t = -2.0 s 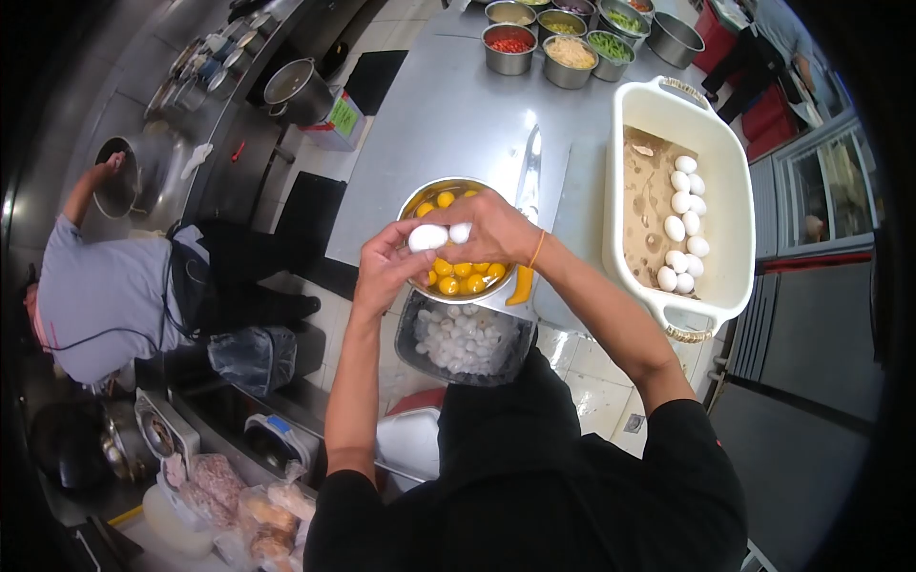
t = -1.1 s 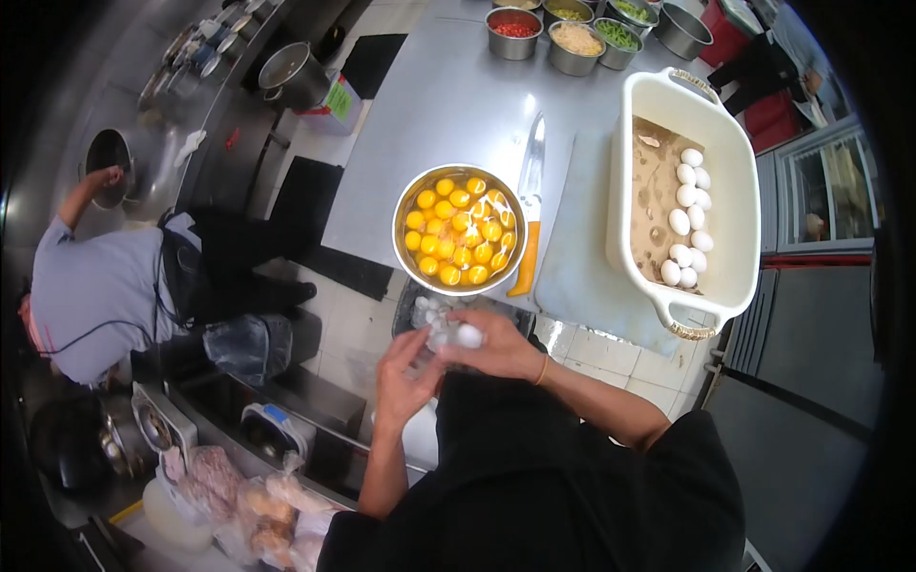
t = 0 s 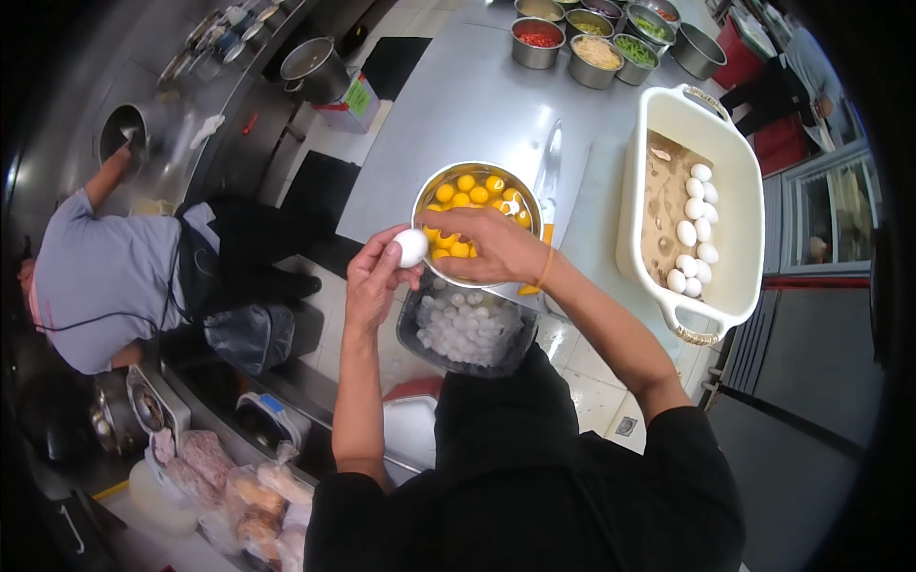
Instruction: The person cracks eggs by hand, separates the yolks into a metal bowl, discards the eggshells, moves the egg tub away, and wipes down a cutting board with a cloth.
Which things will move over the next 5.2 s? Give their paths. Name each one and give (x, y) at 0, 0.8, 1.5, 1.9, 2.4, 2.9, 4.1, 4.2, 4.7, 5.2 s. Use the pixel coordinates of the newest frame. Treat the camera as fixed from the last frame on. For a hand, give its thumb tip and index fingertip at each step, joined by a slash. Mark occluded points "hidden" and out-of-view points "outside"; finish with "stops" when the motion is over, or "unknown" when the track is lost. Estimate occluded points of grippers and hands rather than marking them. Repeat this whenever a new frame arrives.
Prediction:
white egg: (409, 247) (460, 227) (463, 220) (442, 331) hidden hidden hidden hidden hidden hidden
white egg: (694, 187) (694, 187) (694, 187) (694, 187) (695, 176) (696, 165) (376, 258) (387, 254) (412, 254) (463, 228)
left hand: (396, 244)/(405, 229) (461, 237)/(461, 210) (449, 234)/(445, 201) (439, 341)/(433, 311) (448, 340)/(445, 323) (460, 318)/(457, 300) (385, 258)/(366, 249) (396, 255)/(378, 244) (395, 240)/(412, 238) (456, 243)/(460, 219)
right hand: (444, 262)/(424, 224) (474, 247)/(457, 209) (500, 228)/(486, 197) (499, 341)/(505, 293) (682, 191)/(689, 175) (687, 164)/(695, 155) (478, 358)/(484, 353) (478, 361)/(485, 355) (445, 261)/(432, 228) (469, 250)/(457, 219)

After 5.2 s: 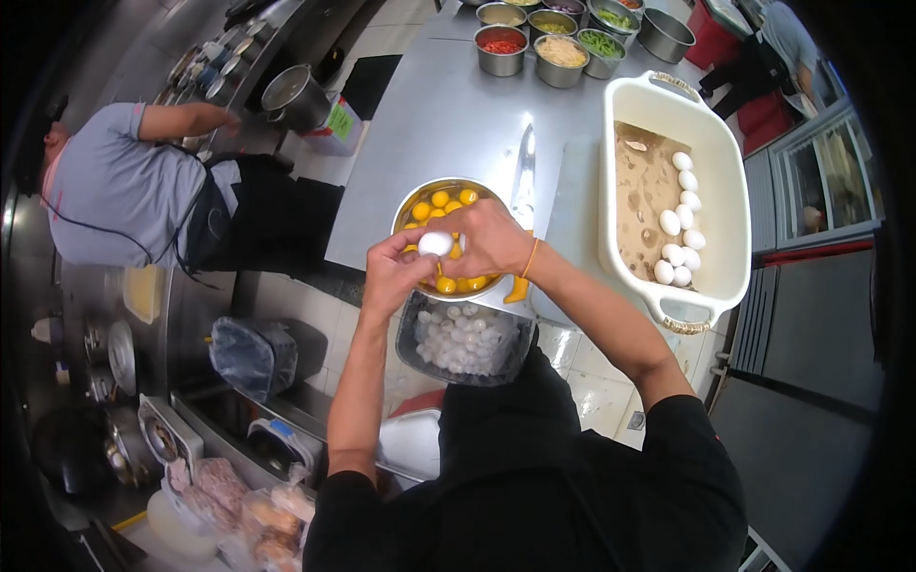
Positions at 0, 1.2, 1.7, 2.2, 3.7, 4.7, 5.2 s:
white egg: (435, 245) (425, 335) hidden hidden hidden hidden hidden
white egg: hidden (474, 346) (405, 324) (379, 274) (436, 228) hidden hidden
white egg: (670, 222) (670, 222) (670, 222) (670, 222) (670, 222) (666, 217) (470, 326)
left hand: (432, 259)/(434, 235) (435, 344)/(430, 311) (415, 327)/(398, 307) (382, 274)/(366, 264) (427, 238)/(428, 211) (442, 355)/(437, 334) (466, 339)/(460, 300)
right hand: (444, 265)/(430, 236) (471, 363)/(473, 332) (405, 347)/(423, 298) (450, 319)/(449, 294) (465, 233)/(439, 208) (666, 227)/(668, 219) (465, 344)/(460, 302)

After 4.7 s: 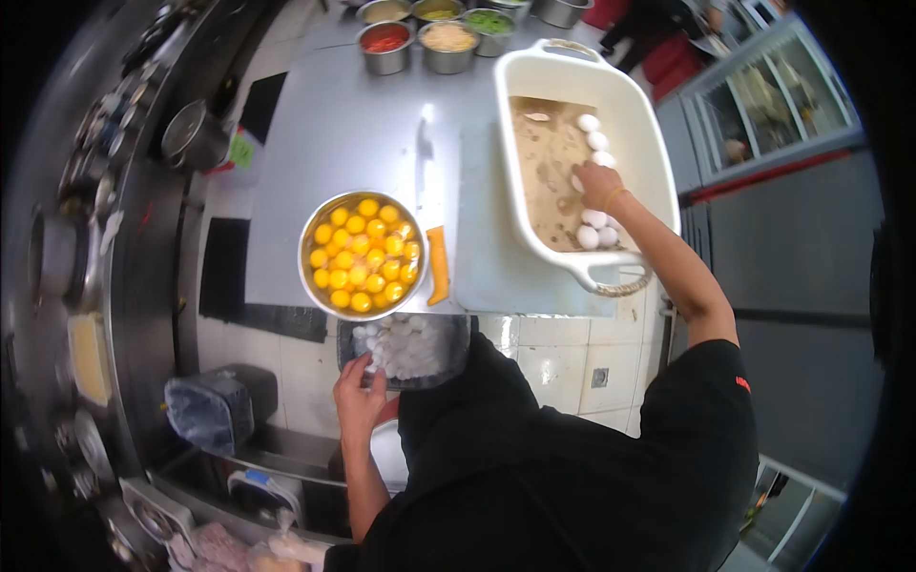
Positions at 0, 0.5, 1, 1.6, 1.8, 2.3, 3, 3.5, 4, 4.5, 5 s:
white plastic egg tub: (585, 162) (585, 162) (585, 162) (585, 162) (585, 162) (585, 162) (585, 162) (585, 162) (565, 164) (613, 156) (689, 114)
white egg: (580, 182) (386, 347) (291, 320) (286, 307) (298, 285) (328, 252) (374, 300) hidden hidden hidden hidden
left hand: (379, 373)/(369, 353) (391, 359)/(377, 320) (304, 320)/(277, 313) (281, 309)/(276, 284) (299, 286)/(297, 265) (332, 262)/(331, 238) (317, 333)/(295, 311) (386, 389)/(384, 380) (505, 218)/(493, 206) (571, 236)/(557, 210) (683, 141)/(675, 129)
right hand: (582, 192)/(582, 183) (392, 365)/(374, 326) (375, 366)/(364, 345) (310, 307)/(278, 278) (319, 295)/(287, 272) (341, 267)/(317, 241) (377, 322)/(375, 286) (527, 307)/(543, 294) (632, 233)/(648, 220) (686, 218)/(682, 202) (745, 174)/(731, 173)

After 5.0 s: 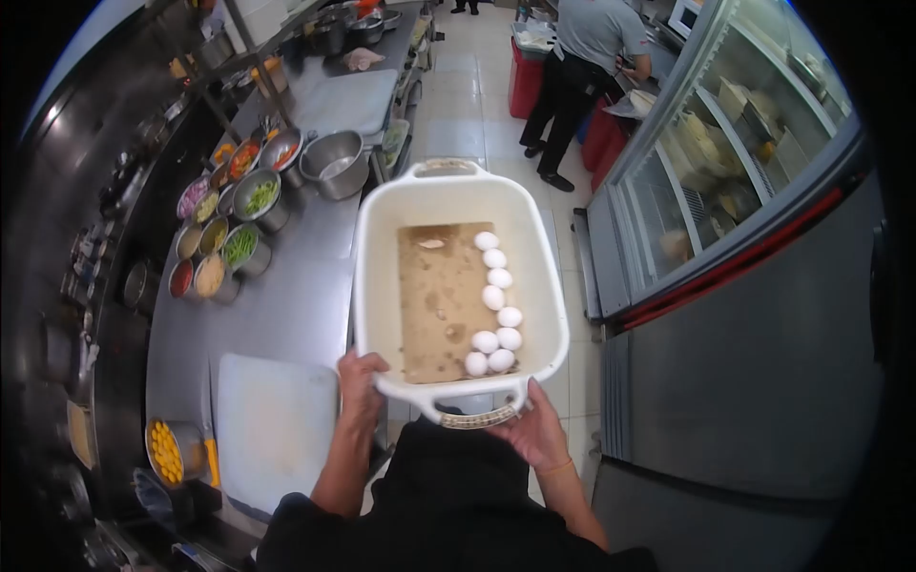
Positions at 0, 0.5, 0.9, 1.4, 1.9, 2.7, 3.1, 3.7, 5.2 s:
white plastic egg tub: (458, 289) (512, 230) (489, 195) (458, 182) (420, 176) hidden hidden hidden hidden
pale pink cloth: (362, 59) (362, 59) (362, 59) (362, 59) (362, 59) (359, 57) (366, 64) (335, 85) (236, 137)
left hand: (381, 368)/(383, 345) (472, 280)/(466, 265) (464, 231)/(459, 225) (427, 243)/(428, 253) (470, 280)/(476, 293) (407, 79)/(401, 83) (389, 78)/(387, 83) (419, 105)/(417, 110) (371, 119)/(366, 132)
right hand: (530, 383)/(513, 379) (556, 292)/(552, 285) (529, 236)/(523, 231) (496, 192)/(491, 191) (446, 178)/(442, 179) (354, 58)/(351, 50) (373, 73)/(364, 67) (330, 106)/(322, 104) (223, 159)/(220, 162)

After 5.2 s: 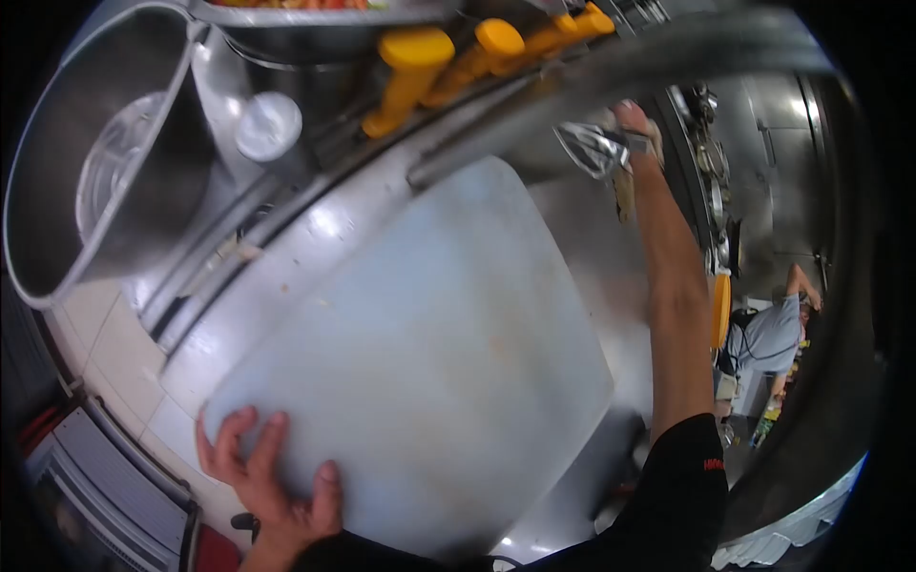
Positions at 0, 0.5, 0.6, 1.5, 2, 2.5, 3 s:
pale pink cloth: (634, 154) (621, 388) (616, 460) (531, 533) hidden hidden hidden
left hand: (319, 465)/(273, 420) (321, 469)/(282, 434) (324, 471)/(286, 438) (89, 437)/(90, 395) (42, 309)/(39, 322) (36, 351)/(42, 356) unknown
right hand: (606, 100)/(605, 98) (598, 403)/(616, 386) (577, 463)/(602, 448) (559, 473)/(586, 476) unknown

